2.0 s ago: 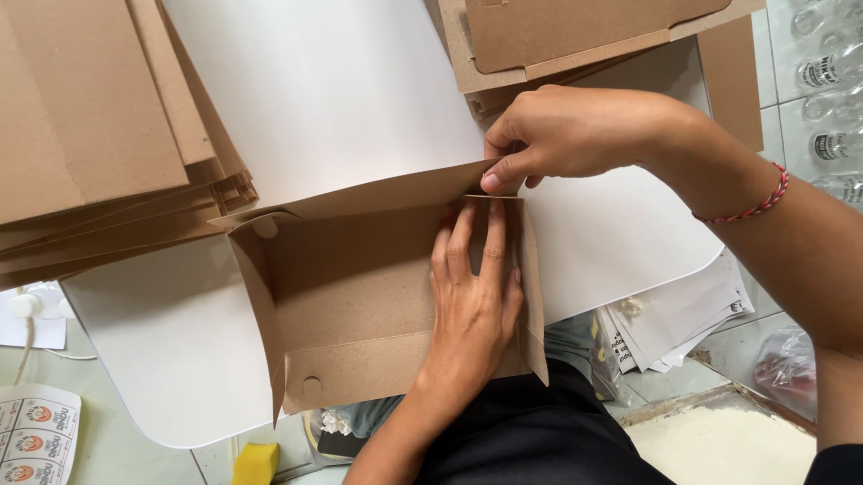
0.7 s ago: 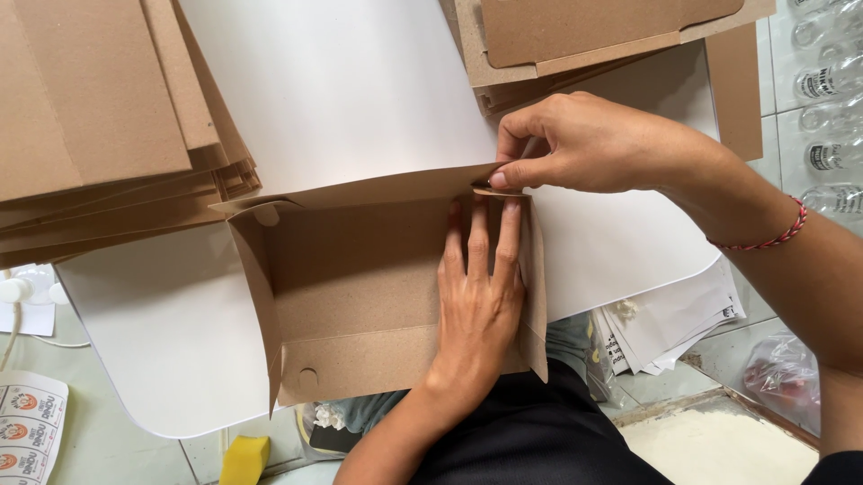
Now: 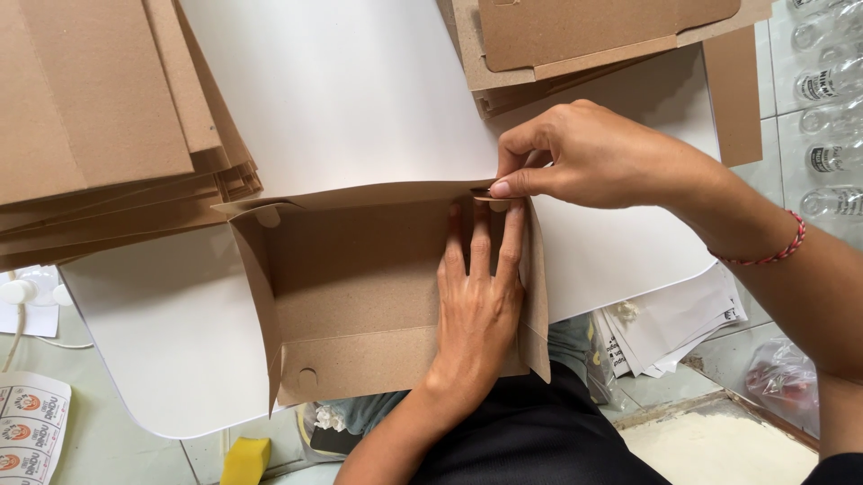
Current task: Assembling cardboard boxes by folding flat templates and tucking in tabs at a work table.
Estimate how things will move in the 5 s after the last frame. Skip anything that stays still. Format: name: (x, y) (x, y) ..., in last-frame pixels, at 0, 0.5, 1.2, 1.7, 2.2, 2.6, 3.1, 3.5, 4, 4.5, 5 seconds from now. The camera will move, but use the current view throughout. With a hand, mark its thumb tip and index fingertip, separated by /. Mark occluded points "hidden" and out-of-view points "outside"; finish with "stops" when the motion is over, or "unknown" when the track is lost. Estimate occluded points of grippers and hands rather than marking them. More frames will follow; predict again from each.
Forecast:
open cardboard box tray: (384, 290) (387, 291) (391, 298) (389, 298) (389, 302) (471, 255) (474, 285) (466, 247) (458, 264) (459, 278) (450, 285)
left hand: (499, 268)/(516, 209) (508, 273)/(512, 212) (491, 211)/(492, 207) (485, 219)/(486, 223) (494, 317)/(484, 263) (268, 407)/(269, 396) (308, 339)/(296, 263) (306, 247)/(301, 203) (291, 222)/(303, 192) (319, 223)/(318, 213) (327, 222)/(317, 226)
right hand: (494, 191)/(511, 200) (498, 185)/(516, 197) (501, 215)/(503, 207) (498, 211)/(496, 193) (522, 210)/(503, 205) (680, 281)/(644, 236) (436, 452)/(412, 361) (421, 359)/(400, 291) (386, 172)/(358, 121) (334, 195)/(352, 198) (332, 217)/(363, 225)

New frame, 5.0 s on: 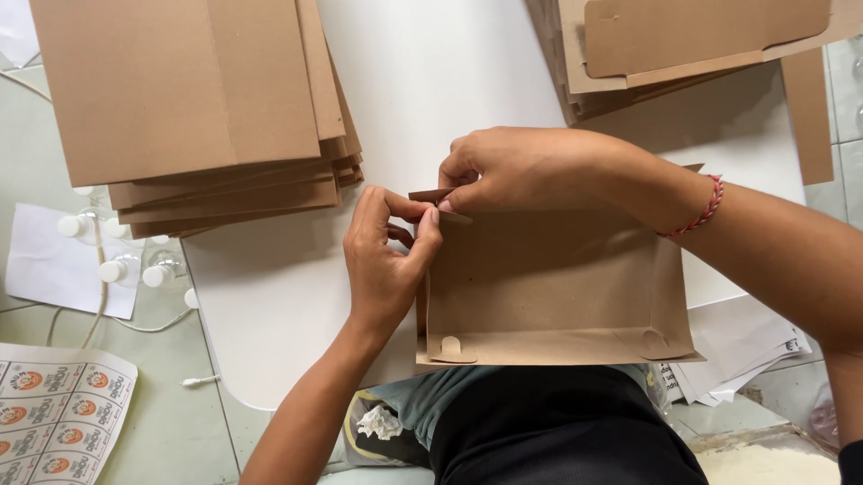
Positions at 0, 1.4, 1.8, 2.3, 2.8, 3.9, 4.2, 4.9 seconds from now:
open cardboard box tray: (550, 276) (543, 266) (550, 262) (560, 261) (559, 270) (550, 287) stops
left hand: (434, 212)/(423, 215) (415, 210)/(398, 191) (414, 207)/(420, 204) (365, 220)/(378, 210) (558, 206)/(592, 173) (618, 168)/(616, 153) (609, 157)/(605, 156) (602, 163)/(603, 155)
right hand: (444, 206)/(465, 216) (442, 218)/(450, 203) (440, 195)/(454, 211) (641, 181)/(681, 124) (663, 193)/(684, 147) (635, 188)/(628, 183) (631, 183)/(630, 179) (627, 184)/(627, 182)

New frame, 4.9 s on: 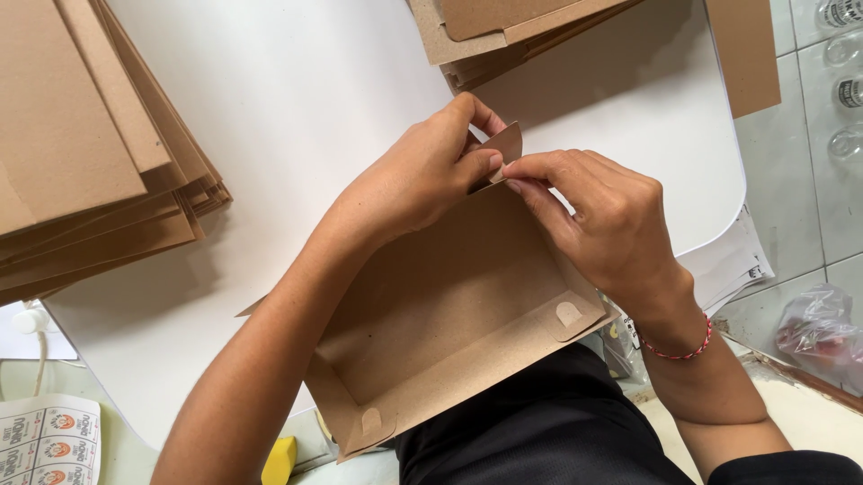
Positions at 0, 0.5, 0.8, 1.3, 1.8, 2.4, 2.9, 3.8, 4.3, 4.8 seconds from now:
open cardboard box tray: (445, 296) (441, 300) (441, 300) (440, 300) (441, 299) (434, 305) (437, 312) (430, 310) (434, 311) (457, 315)
left hand: (486, 153)/(495, 139) (487, 159)/(496, 144) (485, 159)/(496, 143) (489, 163)/(499, 143) (493, 172)/(500, 148) (500, 187)/(481, 173) (475, 208)/(487, 171) (463, 193)/(486, 172) (479, 199)/(489, 185) (477, 212)/(475, 152)
right hand: (516, 175)/(514, 174) (510, 177)/(508, 176) (512, 178)/(512, 181) (515, 180)/(513, 178) (512, 177)/(512, 179) (518, 179)/(530, 184) (518, 197)/(527, 197) (497, 192)/(505, 195) (513, 200)/(515, 203) (530, 210)/(521, 133)

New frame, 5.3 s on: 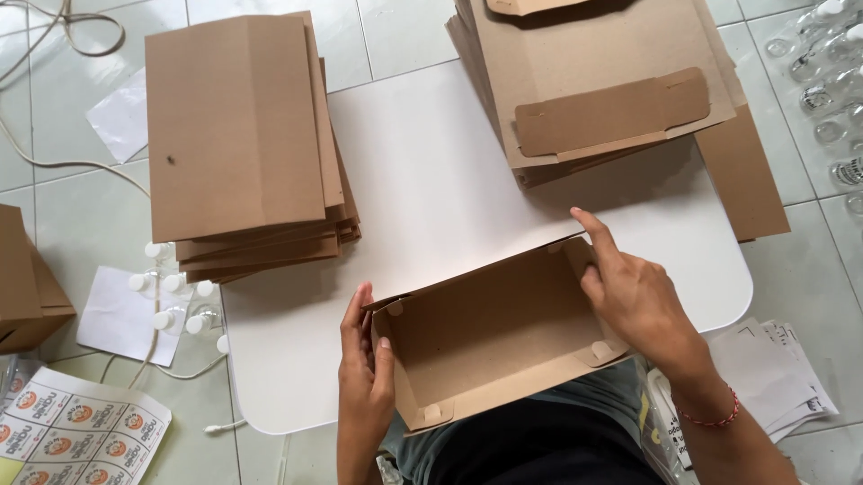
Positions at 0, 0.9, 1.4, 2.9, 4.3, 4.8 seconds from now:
open cardboard box tray: (492, 330) (495, 329) (496, 325) (694, 226) stops
cardboard box sleeve: (233, 125) (233, 125) (233, 125) (435, 304) (402, 333) (390, 345)
left hand: (382, 340)/(360, 287) (386, 339)/(360, 291) (394, 348)/(363, 300) (313, 349)/(324, 324) (363, 386)/(307, 299) (442, 405)/(469, 290)
right hand: (602, 275)/(578, 215) (580, 286)/(586, 207) (594, 289)/(576, 219) (511, 340)/(510, 269) (498, 386)/(489, 287) (506, 386)/(508, 295)

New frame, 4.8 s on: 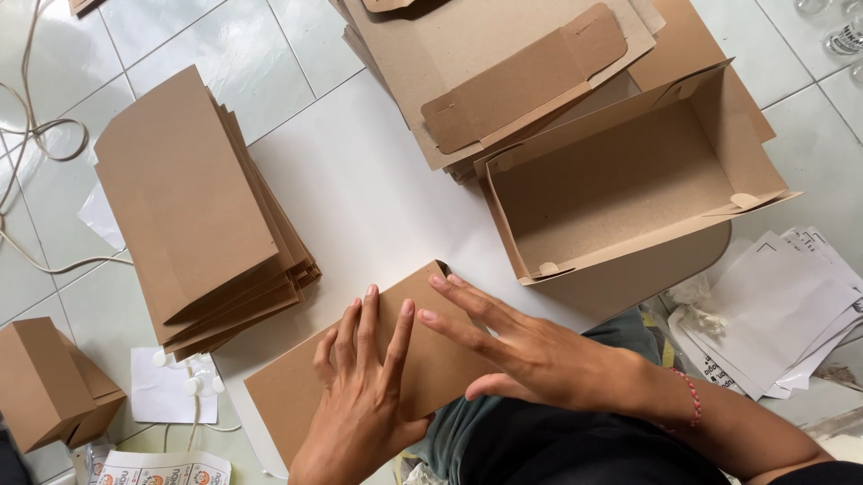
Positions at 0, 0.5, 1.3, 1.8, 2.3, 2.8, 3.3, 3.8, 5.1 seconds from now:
open cardboard box tray: (627, 178) (608, 210) (575, 254) (579, 257) (582, 261) (569, 267) (544, 272) (497, 290) (461, 311)
cardboard box sleeve: (371, 370) (365, 356) (359, 357) (361, 360) (370, 358) (369, 366) (370, 366) (373, 363) (377, 366)
left hand: (429, 418)/(411, 308) (418, 408)/(383, 298) (425, 409)/(390, 297) (427, 400)/(392, 297) (430, 419)/(426, 306) (440, 420)/(421, 308) (439, 420)/(423, 305) (444, 412)/(418, 306) (446, 415)/(410, 309)
right hand: (468, 394)/(427, 315) (534, 310)/(516, 287) (471, 261)/(434, 216) (482, 241)/(447, 251) (467, 254)/(443, 249) (740, 211)/(695, 147) (642, 212)/(629, 148) (584, 228)/(577, 165) (478, 293)/(458, 229)

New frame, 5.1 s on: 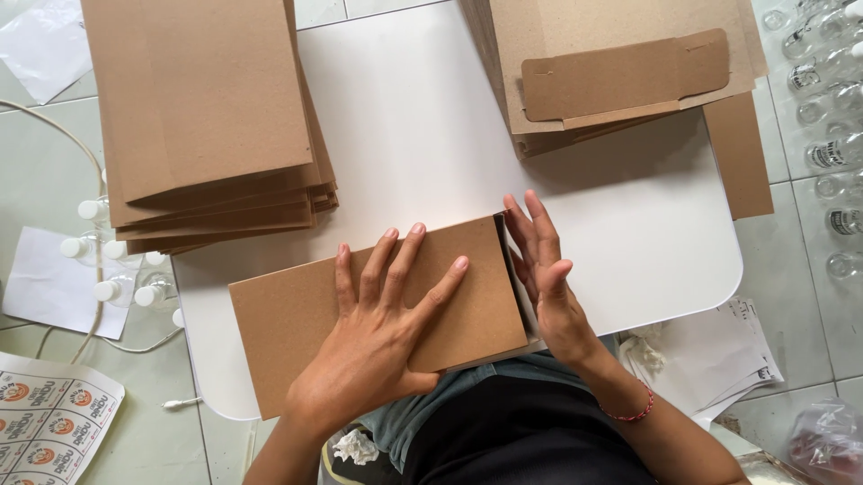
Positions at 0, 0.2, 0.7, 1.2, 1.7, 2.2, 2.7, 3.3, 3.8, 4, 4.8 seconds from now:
cardboard box sleeve: (378, 317) (379, 318) (380, 315) (396, 302) (418, 264) (453, 294) (459, 300) (458, 279) (464, 279) (472, 282) (474, 274)
left hand: (444, 384)/(464, 263) (441, 381)/(461, 260) (444, 381)/(456, 254) (392, 373)/(313, 267) (300, 376)/(251, 351) (330, 386)/(319, 356) (333, 387)/(321, 359) (369, 366)/(364, 363) (362, 348)/(363, 355) (365, 351)/(366, 358) (359, 340)/(366, 357)
right hand: (567, 264)/(530, 196) (556, 266)/(524, 197) (541, 262)/(519, 199) (567, 264)/(530, 200) (560, 296)/(569, 256) (597, 309)/(601, 274) (615, 311)/(604, 291) (530, 322)/(545, 301) (502, 307)/(516, 318) (444, 339)/(438, 334) (394, 354)/(391, 352)

